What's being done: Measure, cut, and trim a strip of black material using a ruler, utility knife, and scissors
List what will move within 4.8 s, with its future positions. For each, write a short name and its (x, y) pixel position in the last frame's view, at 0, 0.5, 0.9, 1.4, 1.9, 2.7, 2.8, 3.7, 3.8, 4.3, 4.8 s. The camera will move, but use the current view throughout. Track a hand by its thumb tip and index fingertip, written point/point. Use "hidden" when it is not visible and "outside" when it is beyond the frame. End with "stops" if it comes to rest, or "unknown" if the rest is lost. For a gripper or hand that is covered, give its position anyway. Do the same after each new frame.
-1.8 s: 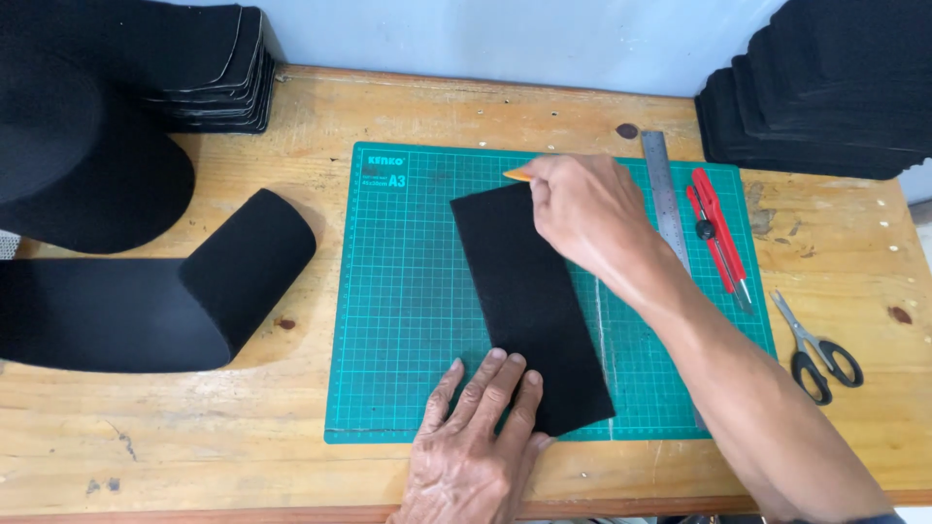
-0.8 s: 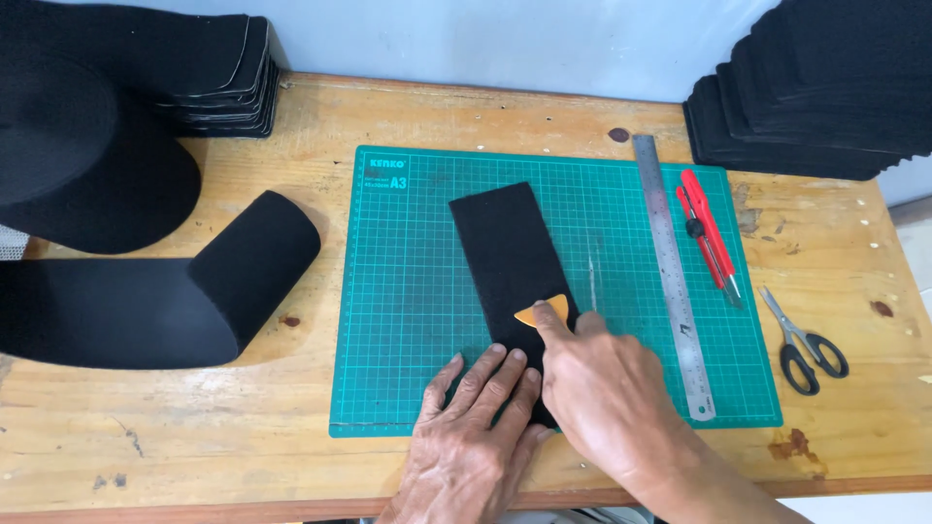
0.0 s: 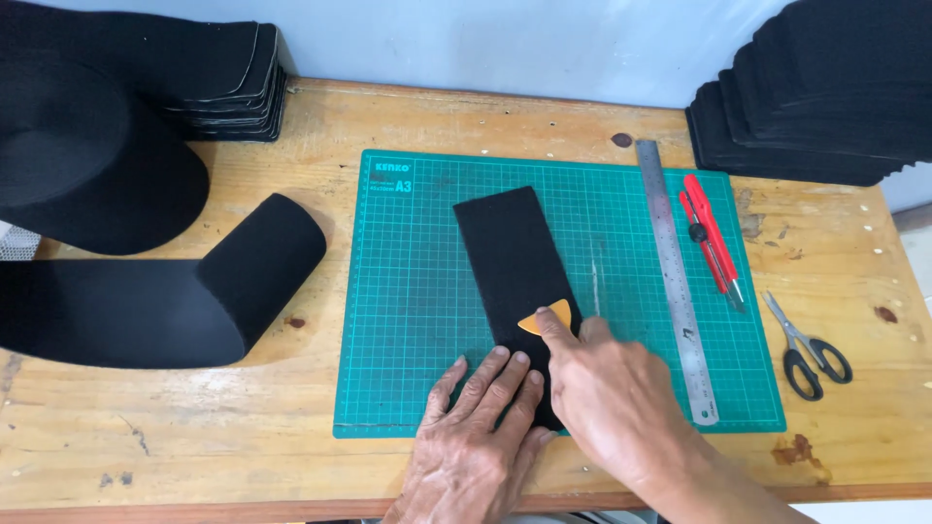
orange plastic scraper: (550, 320) (500, 180) (550, 339) (481, 211) (494, 239) (460, 200) (493, 250) (503, 255) (526, 297) (480, 203) (529, 252)
right hand: (550, 366)/(542, 311) (520, 187)/(504, 179) (567, 373)/(536, 332) (497, 221)/(483, 208) (510, 249)/(496, 241) (482, 200)/(466, 201) (510, 263)/(496, 258) (522, 259)/(508, 256) (532, 322)/(518, 292) (499, 206)/(488, 206) (537, 275)/(523, 249)

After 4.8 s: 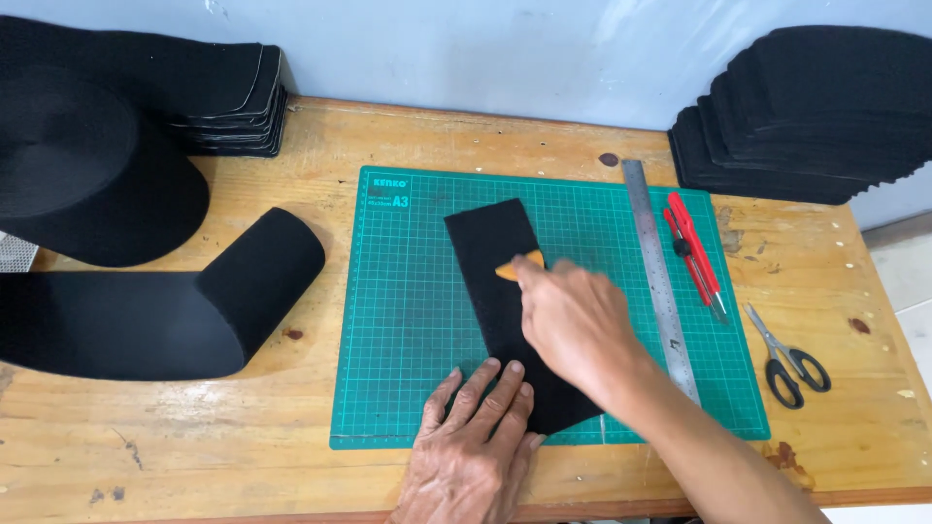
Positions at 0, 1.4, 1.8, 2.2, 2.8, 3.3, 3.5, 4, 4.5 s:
black rectangular strip of material: (517, 325) (523, 314) (522, 321) (523, 317) (513, 315) (436, 269) (407, 264) (431, 273) (417, 275)
orange plastic scraper: (523, 266) (551, 325) (517, 178) (559, 327) (688, 371) (703, 376) (718, 368) (811, 354) (807, 325)
left hand: (538, 430)/(530, 391) (535, 427)/(529, 388) (535, 434)/(530, 389) (537, 431)/(530, 387) (555, 438)/(520, 379) (435, 350)/(409, 357) (407, 348)/(379, 357) (455, 361)/(437, 339) (515, 330)/(499, 268)
right hand: (530, 288)/(517, 263) (560, 355)/(543, 314) (550, 195)/(540, 209) (577, 363)/(551, 315) (696, 366)/(684, 407) (718, 390)/(695, 383) (730, 390)/(703, 370) (798, 364)/(832, 332) (813, 328)/(814, 317)

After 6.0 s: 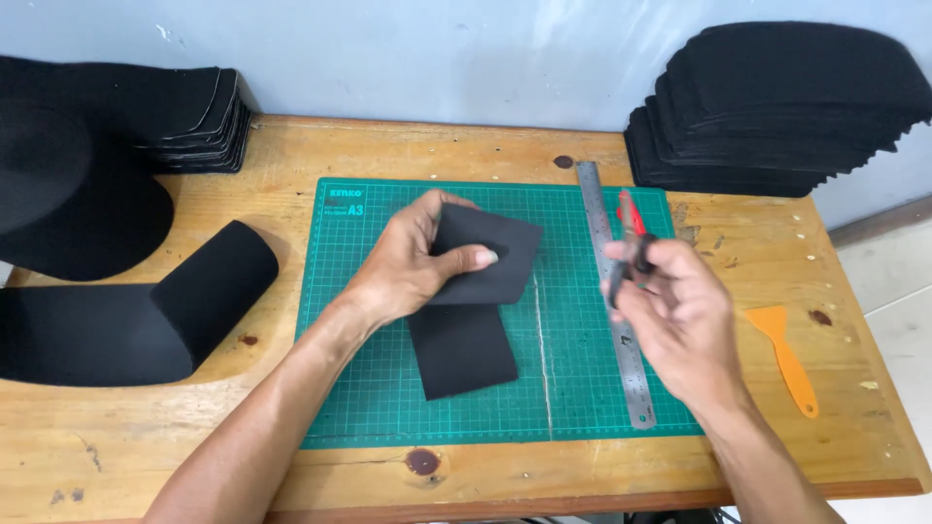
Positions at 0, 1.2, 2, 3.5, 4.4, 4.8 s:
black rectangular strip of material: (469, 294) (408, 282) (400, 279) (404, 284) (409, 288) (415, 294)
black-handled scissors: (631, 253) (536, 262) (518, 282) (513, 284) stops
left hand: (490, 253)/(478, 219) (457, 237)/(434, 211) (445, 229)/(431, 204) (452, 236)/(439, 214) (460, 241)/(449, 227) (468, 249)/(456, 233)
right hand: (617, 290)/(625, 266) (525, 279)/(522, 284) (521, 306)/(531, 324) (515, 309)/(526, 329) (513, 308)/(526, 326) (507, 307)/(521, 329)

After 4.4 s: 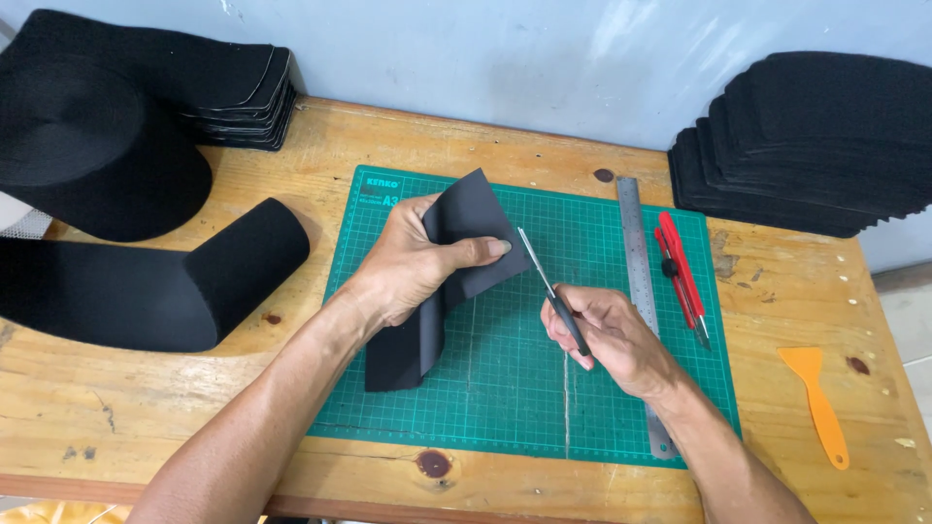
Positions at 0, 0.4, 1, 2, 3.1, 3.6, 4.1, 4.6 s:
black rectangular strip of material: (441, 288) (447, 295) (448, 291) (451, 292) (444, 303) (449, 300) (450, 293) (463, 247)
black-handled scissors: (553, 295) (546, 292) (583, 288) (593, 317) (593, 317) (593, 316) (589, 297) (596, 253)
left hand: (499, 246)/(489, 230) (506, 255)/(496, 237) (499, 244)/(490, 228) (499, 244)/(490, 228) (500, 249)/(493, 230) (507, 245)/(493, 228) (506, 238)/(495, 222) (539, 192)/(529, 170)
right hand: (547, 321)/(557, 341) (541, 319)/(551, 344) (599, 315)/(607, 288) unknown

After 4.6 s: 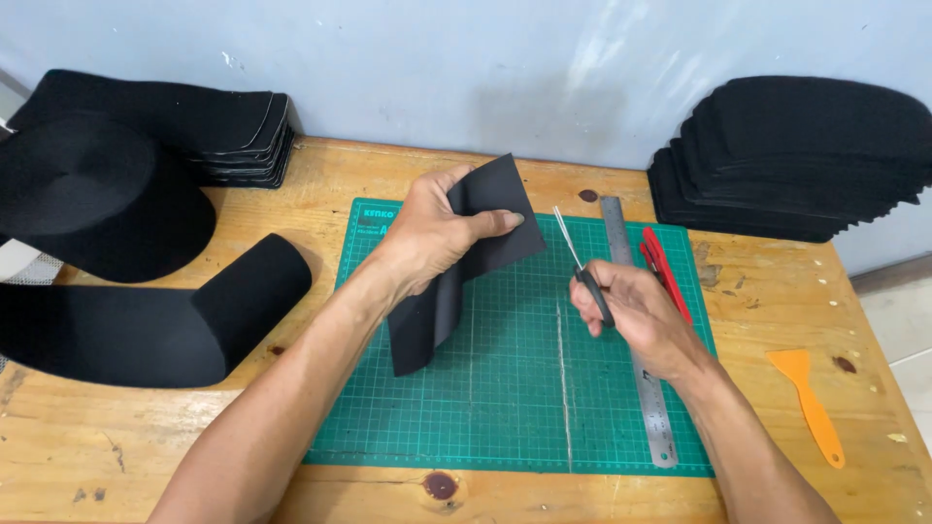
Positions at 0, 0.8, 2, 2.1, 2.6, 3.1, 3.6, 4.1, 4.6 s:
black rectangular strip of material: (456, 272) (481, 273) (491, 288) (490, 289) (495, 293) (493, 298) stops
left hand: (524, 217)/(513, 197) (549, 229)/(534, 210) (549, 229)/(544, 232) (550, 225)/(545, 231) (552, 238)/(548, 245) (556, 239)/(556, 241) (555, 247)/(554, 248) (559, 251)/(552, 256) (555, 246)/(548, 243)

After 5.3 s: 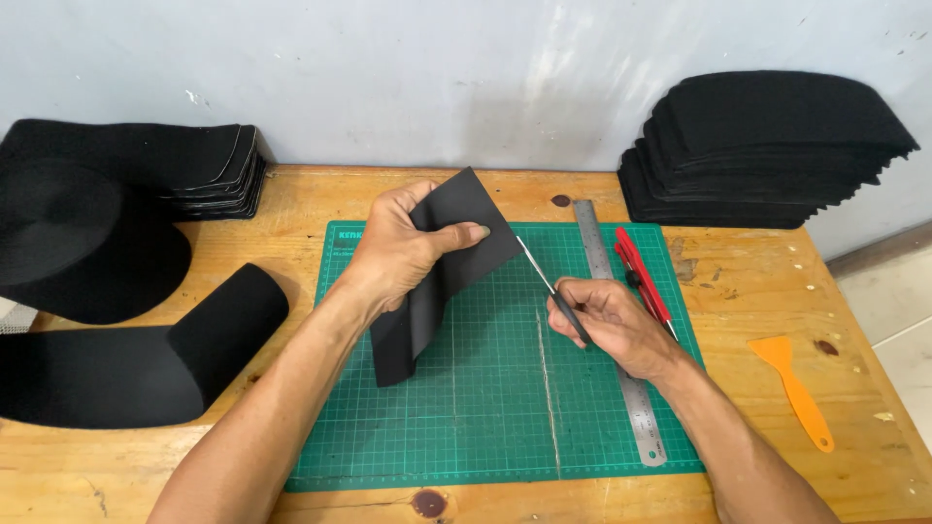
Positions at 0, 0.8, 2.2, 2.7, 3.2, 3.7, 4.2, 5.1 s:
black rectangular strip of material: (437, 281) (479, 341) (509, 241) (488, 238) (462, 335) (444, 326) (414, 287) (425, 294)
black-handled scissors: (555, 294) (581, 259) (602, 245) (559, 276) (551, 275) (552, 271) (540, 303) (536, 305)
left hand: (486, 229)/(470, 214) (544, 289)/(534, 268) (534, 275)/(509, 311) (547, 345)/(550, 260) (514, 300)/(501, 275) (520, 289)/(512, 260) (491, 239)/(472, 201) (500, 249)/(477, 222)
right hand: (546, 316)/(570, 336) (563, 281)/(576, 269) (585, 265)/(606, 248) (550, 306)/(571, 266) (542, 307)/(560, 276) (535, 305)/(552, 286) (535, 325)/(541, 343) (527, 334)/(541, 349)

